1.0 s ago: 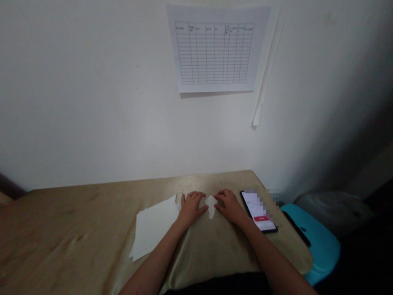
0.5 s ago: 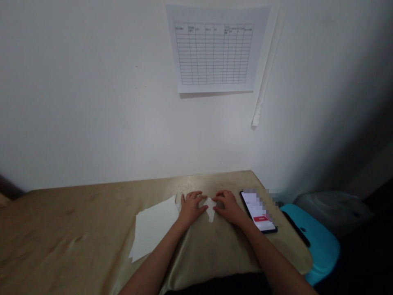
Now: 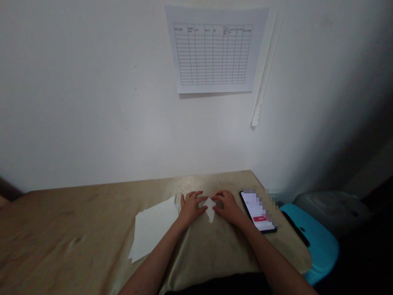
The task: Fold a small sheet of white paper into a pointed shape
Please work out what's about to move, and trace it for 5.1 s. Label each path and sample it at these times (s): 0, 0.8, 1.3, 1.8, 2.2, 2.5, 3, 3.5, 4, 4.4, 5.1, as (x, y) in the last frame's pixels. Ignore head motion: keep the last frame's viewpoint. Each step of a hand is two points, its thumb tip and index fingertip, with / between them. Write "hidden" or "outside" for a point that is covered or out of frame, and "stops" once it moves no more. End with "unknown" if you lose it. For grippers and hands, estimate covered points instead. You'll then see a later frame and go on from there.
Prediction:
right hand: (215, 207)/(212, 199) (215, 203)/(214, 201) (217, 203)/(215, 206) (217, 204)/(210, 204) (215, 204)/(213, 204) (216, 204)/(215, 203) (217, 203)/(218, 203) (217, 203)/(217, 203) (218, 204)/(211, 203) (216, 203)/(213, 204) (217, 204)/(219, 203)

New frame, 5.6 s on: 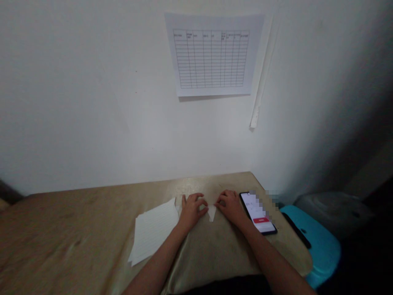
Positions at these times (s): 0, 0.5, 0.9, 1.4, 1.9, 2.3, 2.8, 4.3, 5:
left hand: (206, 209)/(207, 206) (206, 209)/(209, 203) (206, 210)/(209, 203) (207, 206)/(205, 206) (205, 210)/(208, 202) (206, 212)/(208, 202) (209, 219)/(208, 207) (205, 208)/(206, 209) (207, 210)/(205, 208)
right hand: (217, 204)/(218, 203) (218, 202)/(215, 201) (217, 206)/(210, 203) (216, 207)/(210, 204) (214, 206)/(211, 204) (217, 210)/(215, 206) (217, 214)/(212, 208) (214, 219)/(213, 210) (218, 209)/(213, 205)

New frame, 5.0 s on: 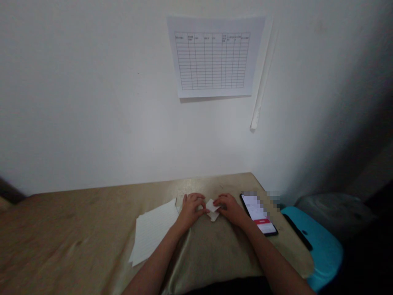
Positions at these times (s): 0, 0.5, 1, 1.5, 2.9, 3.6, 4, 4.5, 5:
right hand: (219, 210)/(214, 206) (218, 210)/(214, 209) (216, 205)/(212, 201) stops

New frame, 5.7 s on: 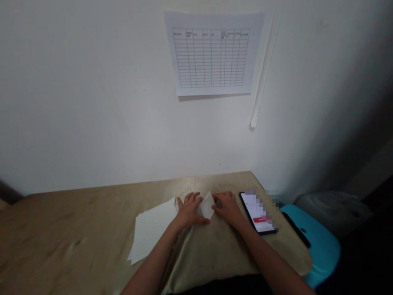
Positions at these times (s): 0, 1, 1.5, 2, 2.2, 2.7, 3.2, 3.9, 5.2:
small folded white paper: (208, 206) (208, 213) (208, 213) (205, 214) (205, 214) (205, 213) (206, 215) (205, 211) (210, 206)
left hand: (208, 224)/(204, 200) (208, 206)/(207, 200) (209, 203)/(207, 201) unknown
right hand: (215, 206)/(212, 197) (213, 207)/(213, 206) (211, 204)/(212, 204) (210, 206)/(210, 207) (209, 208)/(210, 208) (210, 209)/(210, 208) (210, 203)/(210, 202) (213, 205)/(212, 205) (219, 202)/(216, 201)

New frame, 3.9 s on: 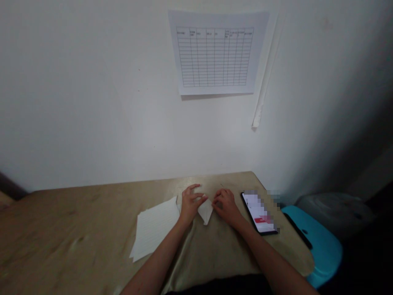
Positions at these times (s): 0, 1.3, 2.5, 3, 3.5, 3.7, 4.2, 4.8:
small folded white paper: (206, 211) (211, 206) (210, 209) (211, 208) (210, 208) (210, 208) (208, 204) (207, 201)
left hand: (206, 196)/(205, 197) (205, 206)/(206, 203) (205, 207)/(205, 203) (205, 207)/(202, 199) (205, 207)/(202, 199) (205, 207)/(202, 199) (203, 204)/(200, 193) (206, 207)/(209, 201)
right hand: (214, 205)/(213, 204) (220, 202)/(217, 201) (217, 204)/(216, 203) (206, 211)/(215, 203) (208, 219)/(215, 203) (210, 223)/(215, 203) (214, 218)/(212, 198) (215, 211)/(213, 209)

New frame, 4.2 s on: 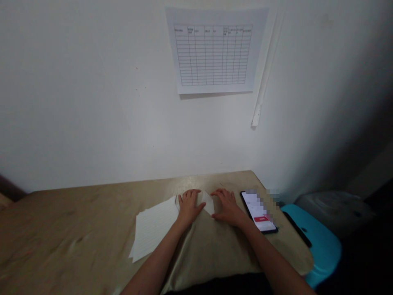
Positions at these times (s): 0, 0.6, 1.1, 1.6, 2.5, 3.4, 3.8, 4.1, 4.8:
left hand: (202, 203)/(200, 192) (205, 206)/(209, 200) (206, 207)/(208, 195) (205, 203)/(204, 192) (191, 198)/(195, 198) (203, 207)/(207, 196) (204, 208)/(204, 196) (201, 205)/(199, 193) (200, 204)/(194, 190)
right hand: (214, 217)/(212, 197) (215, 210)/(212, 208) (214, 211)/(213, 209) (214, 210)/(213, 209) (220, 211)/(214, 208) (217, 211)/(214, 208) stops

